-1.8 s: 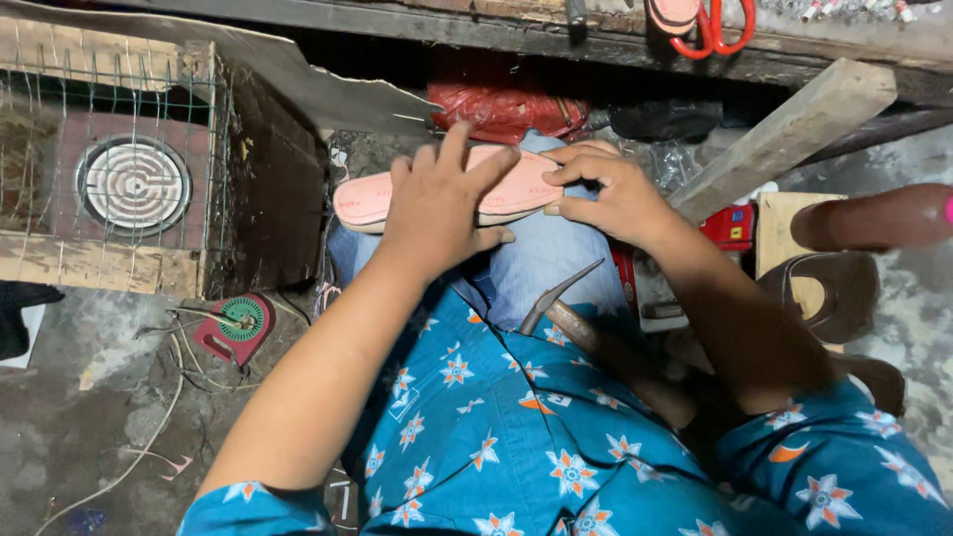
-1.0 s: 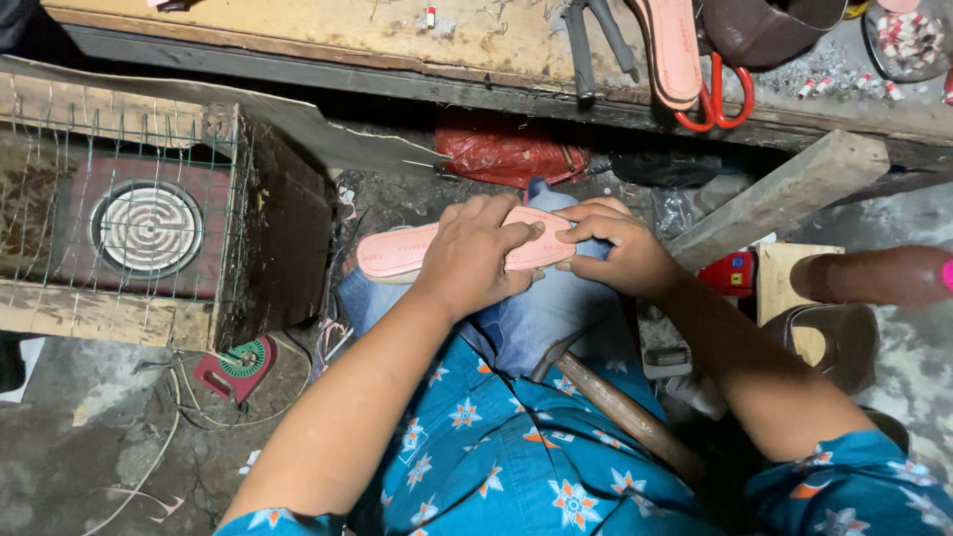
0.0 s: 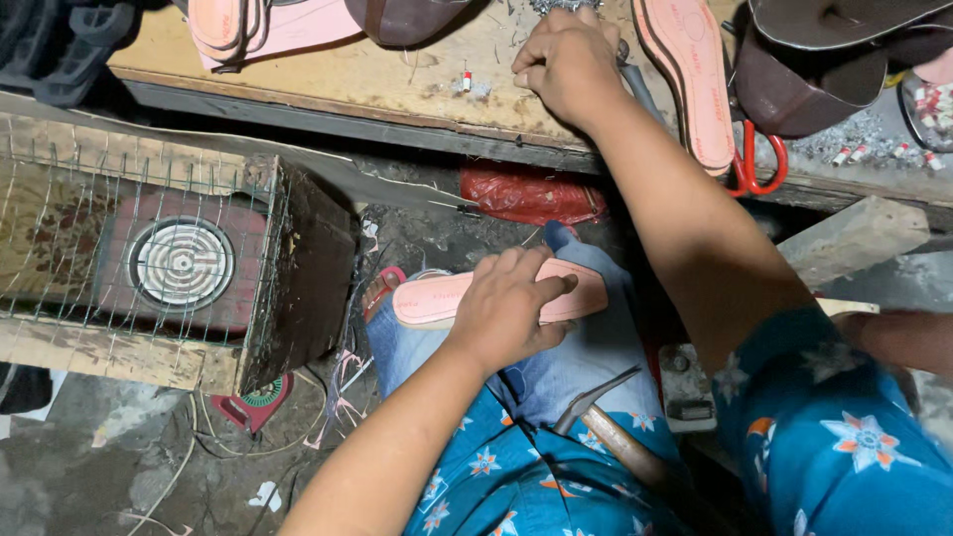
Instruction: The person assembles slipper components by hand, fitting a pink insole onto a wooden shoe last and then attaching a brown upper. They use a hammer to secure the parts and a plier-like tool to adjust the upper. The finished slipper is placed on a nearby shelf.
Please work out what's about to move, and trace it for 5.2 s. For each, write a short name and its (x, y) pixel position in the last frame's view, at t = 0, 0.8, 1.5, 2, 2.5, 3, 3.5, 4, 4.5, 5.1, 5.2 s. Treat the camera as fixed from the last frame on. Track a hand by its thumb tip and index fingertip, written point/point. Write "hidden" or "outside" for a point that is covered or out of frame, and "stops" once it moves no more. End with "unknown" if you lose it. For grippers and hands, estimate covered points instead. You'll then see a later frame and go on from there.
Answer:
wooden shoe last with pink insole: (499, 295) (491, 294) (481, 292) stops
wooden-handled hammer: (622, 444) (622, 444) (622, 444) (622, 444) (619, 436) (638, 330) (633, 328) (585, 236) (582, 230) (639, 329) (639, 334)
left hand: (561, 332)/(571, 283) (559, 315)/(564, 278) (555, 308)/(555, 273) (560, 290)/(558, 277) (560, 285)/(551, 284) (559, 283)/(550, 278) (564, 283)/(552, 281) (555, 287)/(550, 278) (554, 284)/(555, 270) (564, 286)/(554, 283) (560, 287)/(553, 282)
right hand: (514, 78)/(514, 65) (588, 279)/(585, 267) (577, 281)/(577, 271) (586, 299)/(570, 282) (621, 452)/(646, 436) (630, 367)/(643, 326) (629, 365)/(639, 318) (561, 269)/(594, 242) (560, 267)/(589, 243) (635, 361)/(643, 312) (636, 362)/(646, 313)

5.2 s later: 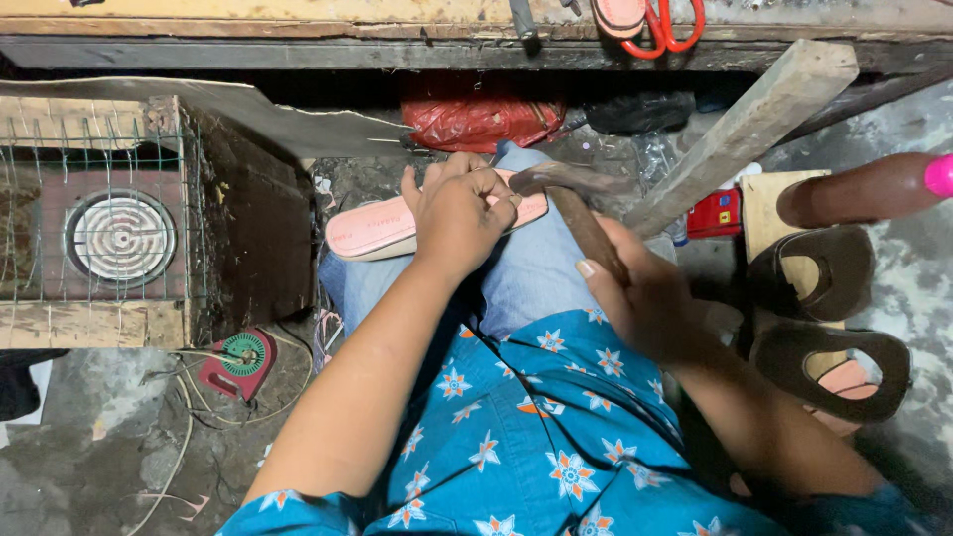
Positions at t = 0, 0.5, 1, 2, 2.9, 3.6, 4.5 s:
wooden shoe last with pink insole: (432, 217) (433, 215) (434, 216) (434, 215) (421, 168) (374, 210) (414, 217)
wooden-handled hammer: (587, 234) (587, 227) (589, 226) (619, 240) (587, 244) (571, 236) (564, 242)
left hand: (511, 207)/(503, 203) (514, 206)/(502, 202) (510, 240)/(494, 190) (509, 239)/(492, 192) (446, 183)/(425, 119) (353, 193)/(368, 154) (431, 173)/(434, 159)
right hand: (591, 266)/(596, 215) (589, 260)/(598, 210) (591, 264)/(595, 218) (587, 270)/(588, 243) (602, 272)/(595, 236) (576, 278)/(592, 215) (573, 276)/(592, 226)

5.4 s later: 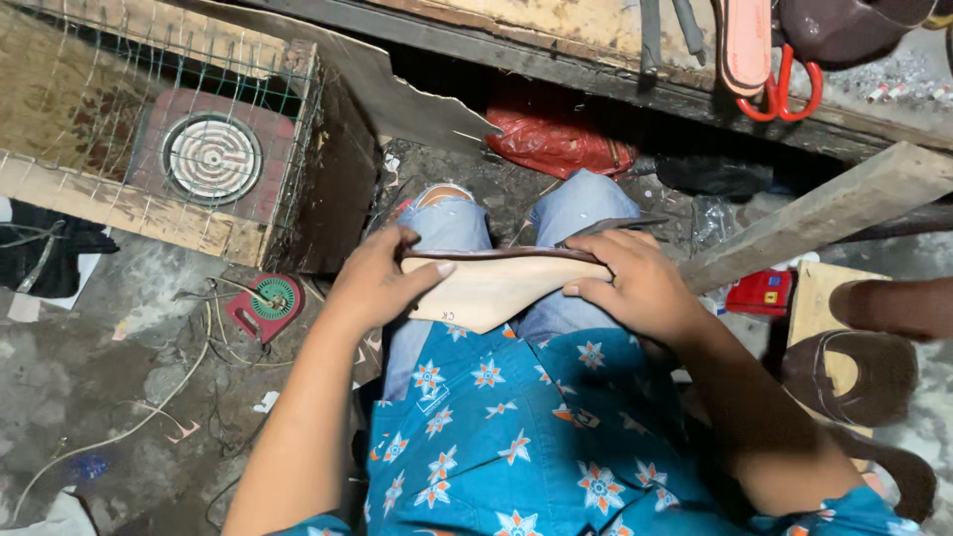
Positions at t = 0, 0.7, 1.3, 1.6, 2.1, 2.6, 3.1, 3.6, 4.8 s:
wooden shoe last with pink insole: (499, 286) (487, 217) (471, 288) (449, 209) (481, 219) (489, 232) (453, 247) (510, 241) (526, 233)
wooden-handled hammer: (633, 226) (633, 226) (633, 226) (633, 226) (633, 226) (633, 226) (633, 226) (633, 226) (649, 169)
left hand: (446, 278)/(423, 245) (374, 155)/(411, 124) (361, 246)/(474, 205) (417, 256)/(463, 123) (517, 257)/(459, 148) (525, 273)/(473, 161) (499, 296)/(415, 165) (410, 257)/(454, 223) (467, 249)/(476, 218)
right hand: (570, 293)/(572, 246) (564, 281)/(548, 261) (536, 334)/(512, 303) (521, 280)/(488, 306) (511, 267)/(490, 259) (518, 268)/(497, 259) (513, 273)/(536, 204) (594, 231)/(593, 183) (642, 208)/(666, 160)

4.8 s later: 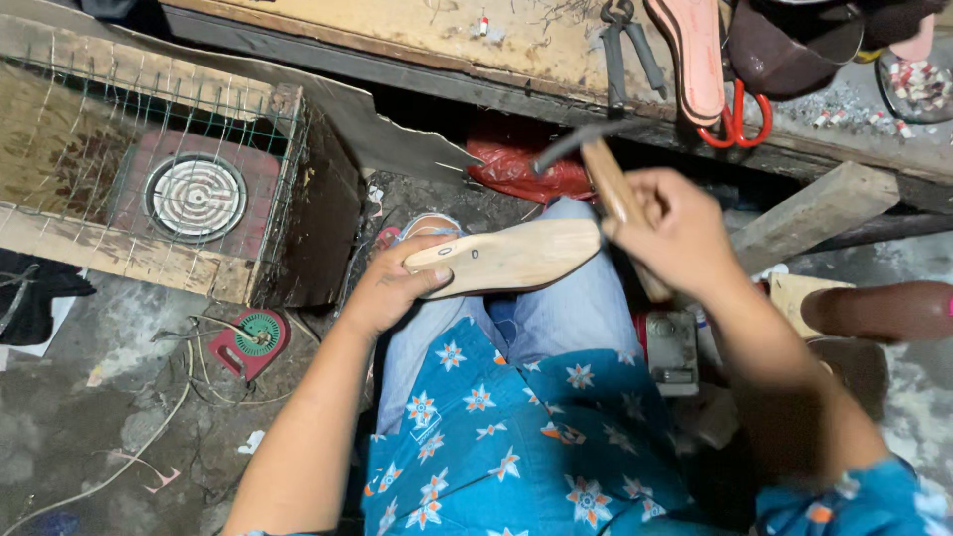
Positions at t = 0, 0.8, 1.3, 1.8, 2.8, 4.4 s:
wooden-handled hammer: (615, 194) (611, 54) (622, 56) stops
brown leather shoe upper: (890, 22) (890, 22) (890, 22) (890, 22) (890, 22) outside
right hand: (612, 229)/(630, 184) (610, 82)/(629, 43) unknown

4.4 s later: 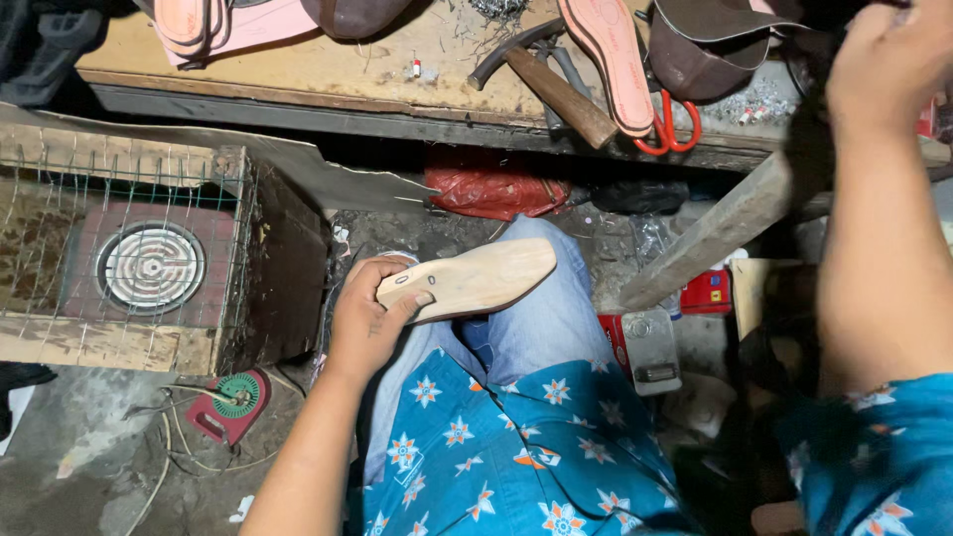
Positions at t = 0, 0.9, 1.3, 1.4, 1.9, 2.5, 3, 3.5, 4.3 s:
brown leather shoe upper: (841, 15) (680, 56) (687, 106) (700, 148) (512, 163) (602, 212) (465, 235) (426, 227) (448, 225)
brown leather shoe upper: (722, 18) (722, 18) outside outside outside (795, 47) stops
left hand: (427, 298)/(407, 275) (595, 184)/(636, 118) (566, 224)/(613, 178) (554, 247)/(597, 202) (401, 265)/(414, 225) (462, 289)/(450, 255) (382, 223)/(371, 171) (381, 305)/(315, 220) (294, 240)/(342, 247)
right hand: (900, 16)/(889, 5) (700, 156)/(729, 118) (781, 0)/outside outside outside (598, 198)/(587, 176) (572, 204)/(516, 180) (548, 215)/(538, 197) (554, 164)/(541, 117)

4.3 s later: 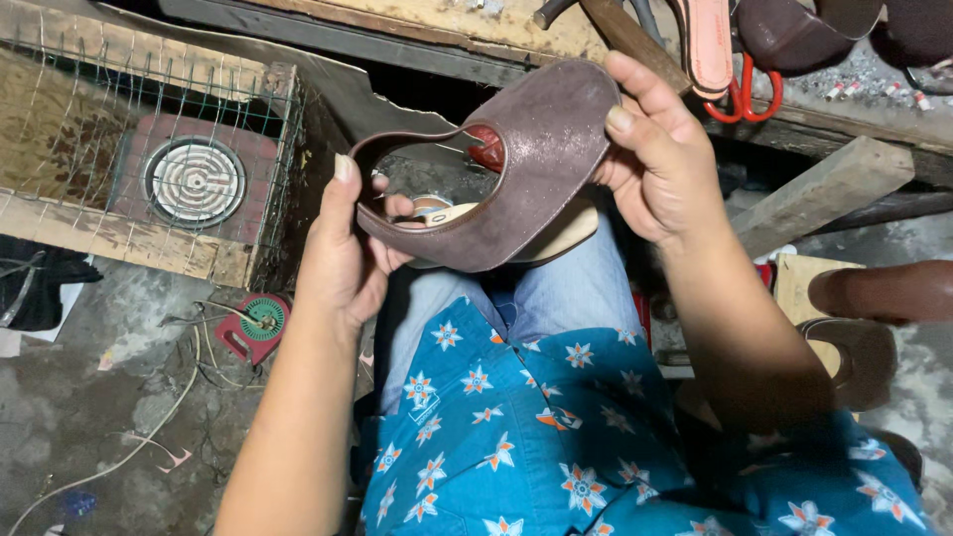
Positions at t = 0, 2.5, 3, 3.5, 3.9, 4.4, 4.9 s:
wooden shoe last with pink insole: (543, 235) (543, 235) (518, 241) (521, 238) (572, 227) stops
brown leather shoe upper: (499, 171) hidden outside stops
brown leather shoe upper: (920, 30) (920, 30) (842, 38) (750, 48) (664, 57) (553, 108) (584, 141)
left hand: (337, 169)/(383, 185) (597, 492)/(603, 411) (490, 244)/(468, 221) (489, 241)/(456, 213) (546, 256)/(522, 177) (456, 211)/(480, 198) (521, 259)/(456, 171)

